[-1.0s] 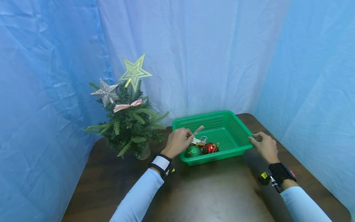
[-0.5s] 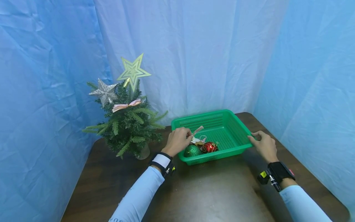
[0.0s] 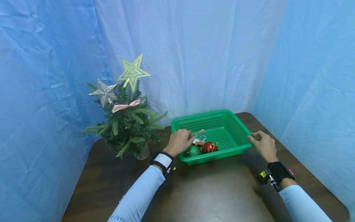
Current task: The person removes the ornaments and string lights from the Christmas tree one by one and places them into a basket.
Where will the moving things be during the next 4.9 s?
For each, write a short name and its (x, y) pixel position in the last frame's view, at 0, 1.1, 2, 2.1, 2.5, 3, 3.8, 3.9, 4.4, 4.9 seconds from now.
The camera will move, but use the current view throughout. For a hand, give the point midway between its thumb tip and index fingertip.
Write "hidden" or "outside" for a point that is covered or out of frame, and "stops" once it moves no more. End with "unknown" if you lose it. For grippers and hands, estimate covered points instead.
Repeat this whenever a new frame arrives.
pink ribbon bow with gold tie: (128, 105) (128, 105) (129, 104) (129, 104) (130, 102) (135, 102) (149, 107) (151, 108) (162, 112) (172, 117)
left hand: (192, 138) (188, 139) (117, 109) (117, 109) (121, 105) (128, 107) (142, 114) (144, 114) (155, 117) (164, 121)

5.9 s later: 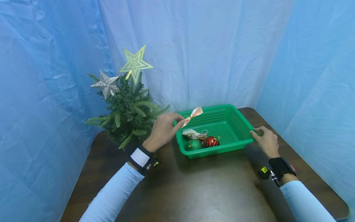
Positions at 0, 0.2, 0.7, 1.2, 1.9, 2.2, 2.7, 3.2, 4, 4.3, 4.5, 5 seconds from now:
pink ribbon bow with gold tie: (190, 117) (194, 121) (198, 126) (200, 128) (202, 129) (203, 131) (205, 131) (207, 135) (203, 136) stops
left hand: (183, 121) (187, 124) (192, 128) (196, 130) (197, 131) (198, 132) (200, 132) (202, 134) (160, 97) (90, 75) (84, 80) (95, 86)

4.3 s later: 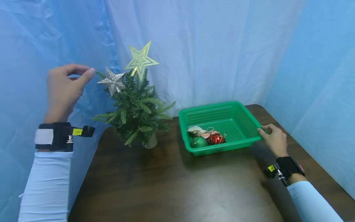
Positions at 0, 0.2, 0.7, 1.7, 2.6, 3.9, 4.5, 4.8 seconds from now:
silver glitter star: (113, 81) (113, 81) (113, 80) (112, 82) (104, 73) (146, 83) (161, 91) (165, 93)
left hand: (96, 73) (91, 77) (102, 83) (100, 83) (89, 76) (131, 86) (145, 93) (149, 95)

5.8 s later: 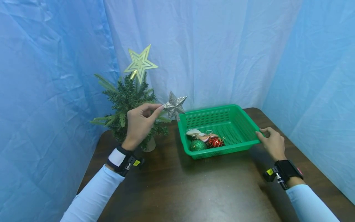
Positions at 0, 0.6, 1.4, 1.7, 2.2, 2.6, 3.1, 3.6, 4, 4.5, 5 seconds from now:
silver glitter star: (175, 106) (180, 111) (185, 114) (189, 115) (195, 116) (200, 118) (201, 121) (207, 124) (210, 126) (210, 126) (218, 137)
left hand: (161, 107) (166, 111) (172, 113) (176, 114) (183, 115) (188, 117) (187, 120) (193, 122) (196, 124) (197, 126) (200, 134)
right hand: (256, 131) (256, 131) (256, 131) (256, 131) (256, 131) (256, 131) (258, 136) (258, 136) (258, 135) (258, 136) (265, 149)

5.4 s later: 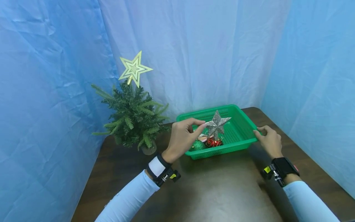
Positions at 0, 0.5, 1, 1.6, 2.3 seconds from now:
silver glitter star: (217, 125) (218, 128) (213, 139) (225, 143) (225, 143)
left hand: (204, 124) (207, 125) (206, 134) (175, 108) (118, 74)

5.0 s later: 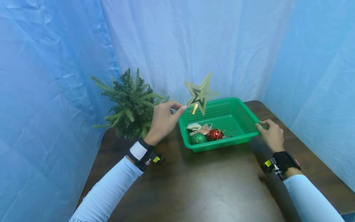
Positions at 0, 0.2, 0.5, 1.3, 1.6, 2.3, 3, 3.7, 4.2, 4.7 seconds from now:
gold star tree topper: (200, 94) (201, 101) (200, 102) (203, 108) (206, 108) (220, 111) (225, 113) (229, 115) (232, 118) (232, 125)
left hand: (184, 107) (185, 113) (185, 114) (189, 117) (193, 117) (206, 119) (212, 120) (216, 123) (219, 124) (221, 127)

